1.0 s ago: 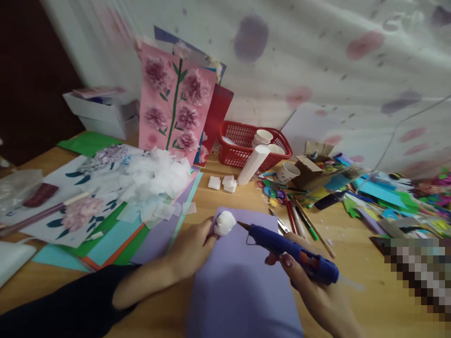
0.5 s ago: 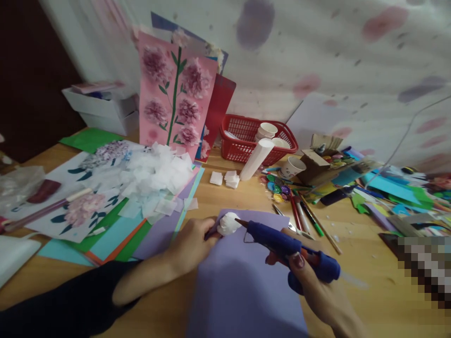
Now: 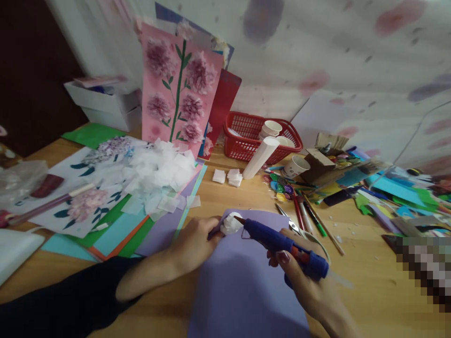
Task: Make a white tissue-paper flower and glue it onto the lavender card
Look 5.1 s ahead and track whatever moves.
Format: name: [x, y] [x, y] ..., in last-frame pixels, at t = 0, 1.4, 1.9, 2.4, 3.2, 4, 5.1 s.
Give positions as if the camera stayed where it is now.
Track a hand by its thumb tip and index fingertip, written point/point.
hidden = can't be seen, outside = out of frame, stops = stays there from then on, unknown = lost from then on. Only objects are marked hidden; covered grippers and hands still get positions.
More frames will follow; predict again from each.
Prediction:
blue hot glue gun: [288, 249] hidden outside [435, 307] hidden outside outside
lavender card: [247, 280] [230, 291] hidden hidden [226, 230] stops
white tissue ball: [232, 223] [305, 243] hidden hidden [258, 276] stops
left hand: [223, 231]/[222, 239] [296, 229]/[329, 228] unknown

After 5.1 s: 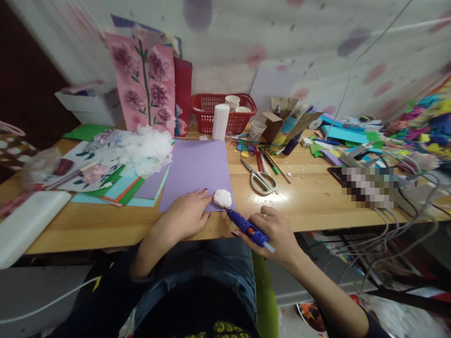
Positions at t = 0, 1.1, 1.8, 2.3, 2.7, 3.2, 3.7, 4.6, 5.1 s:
blue hot glue gun: [249, 229] [256, 222] [252, 226] [252, 225] [256, 222] [257, 216] [254, 219] [246, 222] [246, 221]
right hand: [238, 230]/[255, 236] [244, 224]/[261, 231] [238, 229]/[257, 232] [239, 228]/[260, 230] [243, 226]/[261, 229] [245, 219]/[260, 224] [242, 221]/[259, 227] [235, 225]/[252, 230] [232, 224]/[252, 230]

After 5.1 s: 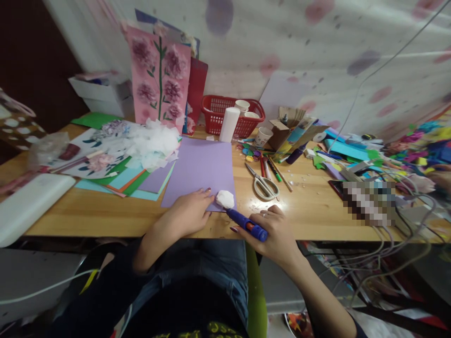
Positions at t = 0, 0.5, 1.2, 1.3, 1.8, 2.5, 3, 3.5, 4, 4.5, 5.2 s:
blue hot glue gun: [248, 224] [250, 225] [258, 221] [258, 220] [261, 219] [263, 213] [308, 200] [322, 197] stops
left hand: [207, 209]/[214, 197] [207, 210]/[214, 197] [207, 209]/[214, 196] [207, 209]/[214, 196] [207, 209]/[213, 195] [206, 209]/[210, 193] [206, 209]/[210, 194] [203, 206]/[212, 196] [187, 173]/[193, 178] [140, 125]/[143, 127] [171, 152]/[172, 151]
right hand: [235, 226]/[253, 233] [237, 226]/[254, 233] [246, 221]/[262, 231] [245, 221]/[261, 230] [251, 219]/[262, 229] [251, 215]/[264, 227] [299, 191]/[291, 204] [317, 188]/[312, 200] [304, 176]/[296, 183] [273, 179]/[276, 182] [279, 172]/[278, 170]

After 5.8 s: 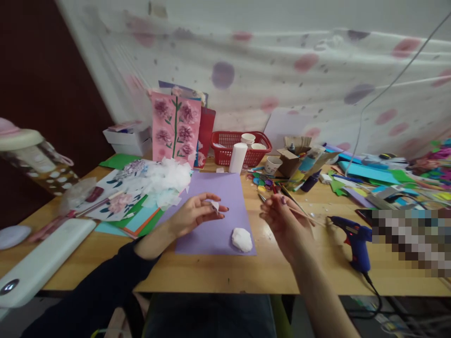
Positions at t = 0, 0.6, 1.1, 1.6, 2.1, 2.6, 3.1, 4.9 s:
thin wooden stick tool: [300, 212] [252, 232] [250, 236] [248, 238] [252, 240] [298, 259] [307, 317] hidden
small white tissue square: [214, 205] [225, 222] [224, 218] [226, 222] [227, 224] [227, 222] [239, 245] [247, 255]
left hand: [219, 207]/[217, 201] [225, 218]/[223, 217] [224, 218]/[223, 212] [223, 223]/[228, 220] [222, 227]/[231, 222] [225, 225]/[229, 223] [236, 245]/[242, 247] [244, 260]/[247, 260]
right hand: [277, 199]/[273, 195] [235, 225]/[245, 230] [233, 233]/[239, 233] [231, 227]/[242, 234] [233, 230]/[244, 236] [306, 237]/[264, 223] [316, 306]/[271, 286] unknown

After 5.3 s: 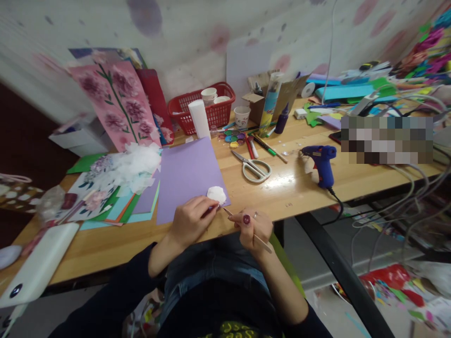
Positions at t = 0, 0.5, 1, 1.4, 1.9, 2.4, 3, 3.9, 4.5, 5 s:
thin wooden stick tool: [250, 231] [243, 225] [253, 224] [263, 209] [259, 203] [257, 203] [261, 209] [263, 207] [273, 207] [264, 212]
small white tissue square: hidden hidden hidden hidden [140, 176] [138, 173] [214, 212] [218, 214] [221, 214] [224, 214]
left hand: [216, 206]/[218, 205] [216, 207]/[218, 207] [208, 209]/[216, 203] [197, 202]/[204, 200] [142, 179]/[142, 176] [144, 173]/[143, 174] [215, 204]/[217, 190] [215, 214]/[218, 194] [216, 214]/[222, 191] [224, 213]/[228, 193]
right hand: [244, 218]/[227, 220] [237, 213]/[225, 217] [250, 209]/[232, 217] [264, 191]/[244, 208] [250, 187]/[243, 203] [251, 186]/[242, 202] [250, 190]/[236, 213] [262, 188]/[249, 211] [272, 188]/[259, 212] [264, 190]/[251, 215]

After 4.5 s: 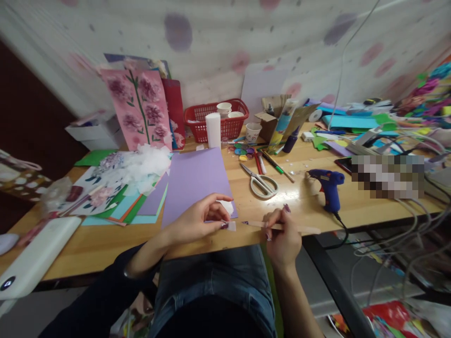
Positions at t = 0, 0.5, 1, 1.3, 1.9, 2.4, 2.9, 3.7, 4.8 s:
thin wooden stick tool: [283, 226] [274, 229] [290, 232] [287, 230] [281, 233] [282, 242] [287, 232] [257, 232] [258, 233]
small white tissue square: [230, 226] [234, 227] [237, 221] [237, 229] [235, 227] [232, 224] [217, 213] [234, 214] [236, 215]
left hand: [226, 226]/[232, 203] [234, 226]/[239, 206] [232, 224]/[234, 203] [231, 228]/[233, 203] [235, 227]/[234, 206] [236, 230]/[232, 205] [218, 214]/[213, 196] [232, 210]/[235, 214] [236, 213]/[236, 216]
right hand: [283, 207]/[268, 229] [276, 208]/[261, 231] [297, 213]/[278, 233] [291, 211]/[274, 231] [282, 212]/[265, 234] [278, 220]/[254, 237] [292, 213]/[272, 230] [248, 217]/[237, 229] [251, 219]/[241, 231]

